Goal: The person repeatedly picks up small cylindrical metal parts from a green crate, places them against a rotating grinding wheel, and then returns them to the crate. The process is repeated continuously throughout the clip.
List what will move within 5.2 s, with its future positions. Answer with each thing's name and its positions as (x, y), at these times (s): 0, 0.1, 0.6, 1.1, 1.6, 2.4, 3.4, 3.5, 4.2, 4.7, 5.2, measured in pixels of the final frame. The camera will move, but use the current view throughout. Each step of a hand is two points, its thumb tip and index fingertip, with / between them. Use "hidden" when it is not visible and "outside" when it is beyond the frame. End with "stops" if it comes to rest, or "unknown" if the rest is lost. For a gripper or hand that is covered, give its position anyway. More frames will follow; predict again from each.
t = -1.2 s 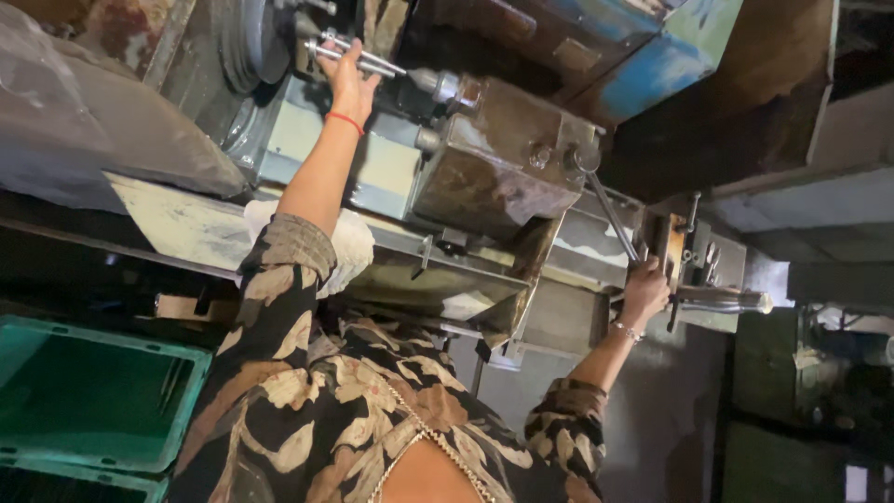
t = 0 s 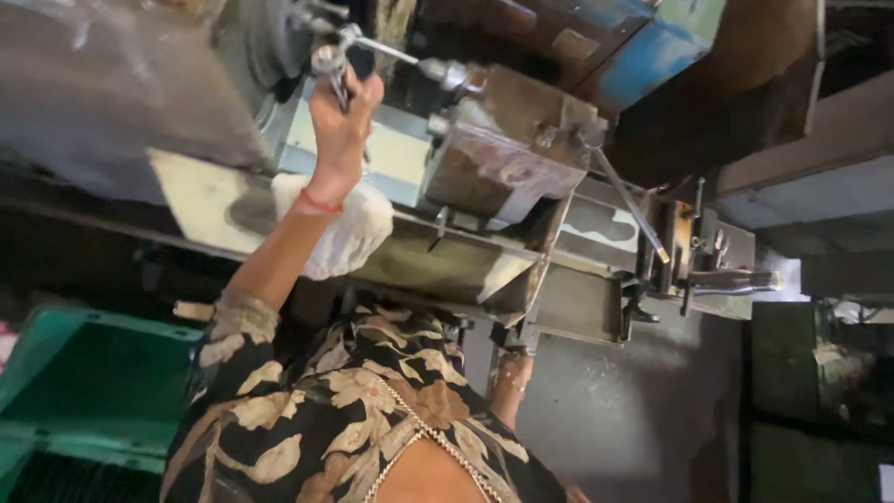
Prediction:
steel rod: (341, 92) (317, 144) (170, 322) hidden hidden (149, 363) (174, 391) stops
steel rod: hidden hidden hidden hidden hidden hidden hidden hidden (81, 478) (127, 388) (255, 379)
ring-shaped metal driving clamp: (327, 60) (302, 106) (191, 290) (122, 360) (96, 399) (105, 350) (316, 377) (318, 376) (335, 361) (296, 356) (270, 358)
left hand: (370, 81)/(349, 99) (348, 125)/(322, 141) (213, 284)/(185, 289) (144, 326)/(145, 360) (107, 364)/(117, 376) (162, 368)/(163, 369) (138, 470)/(135, 463) (138, 467)/(141, 464) (96, 470)/(109, 474) (175, 390)/(168, 389) (271, 375)/(263, 341)
right hand: (519, 337)/(516, 339) (519, 334)/(517, 331) (375, 291)/(368, 291) (171, 329)/(174, 347) (135, 371)/(135, 358) (150, 349)/(149, 337) (342, 390)/(342, 381) (345, 389)/(345, 381) (357, 378)/(359, 369) (327, 373)/(328, 361) (306, 375)/(304, 362)

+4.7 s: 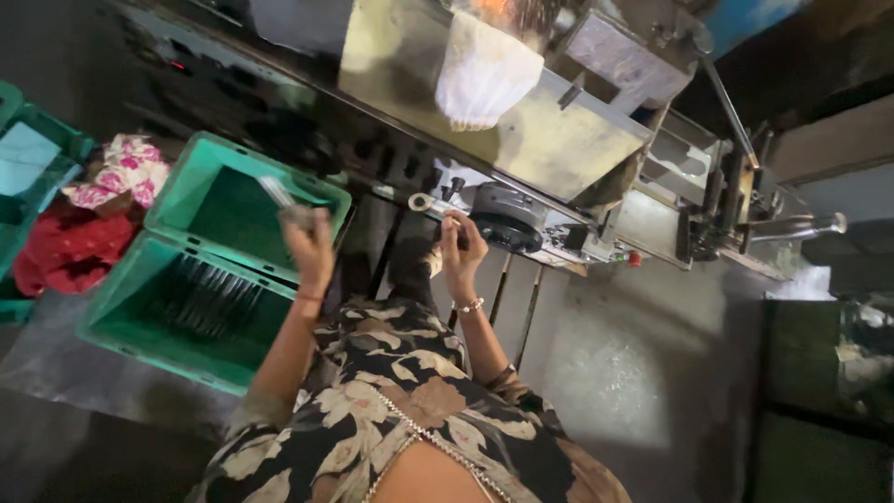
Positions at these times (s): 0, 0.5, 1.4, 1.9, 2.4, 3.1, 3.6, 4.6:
steel rod: (284, 200) (391, 211) (395, 210) (381, 256) (411, 230) (408, 241) (413, 270) (434, 199)
ring-shaped metal driving clamp: (422, 203) (408, 192) (404, 198) (408, 203) (420, 219) (428, 216) (447, 212) (479, 162)
left hand: (322, 210)/(311, 212) (406, 209)/(402, 178) (430, 208)/(416, 198) (429, 208)/(422, 214) (448, 228)/(437, 222) (454, 227)/(449, 226) (460, 219)/(458, 218) (483, 148)/(476, 153)
right hand: (448, 221)/(448, 214) (440, 210)/(436, 201) (445, 219)/(440, 227) (431, 226)/(444, 222) (453, 238)/(454, 234) (449, 256)/(445, 263) (466, 262)/(465, 277) (499, 194)/(518, 206)

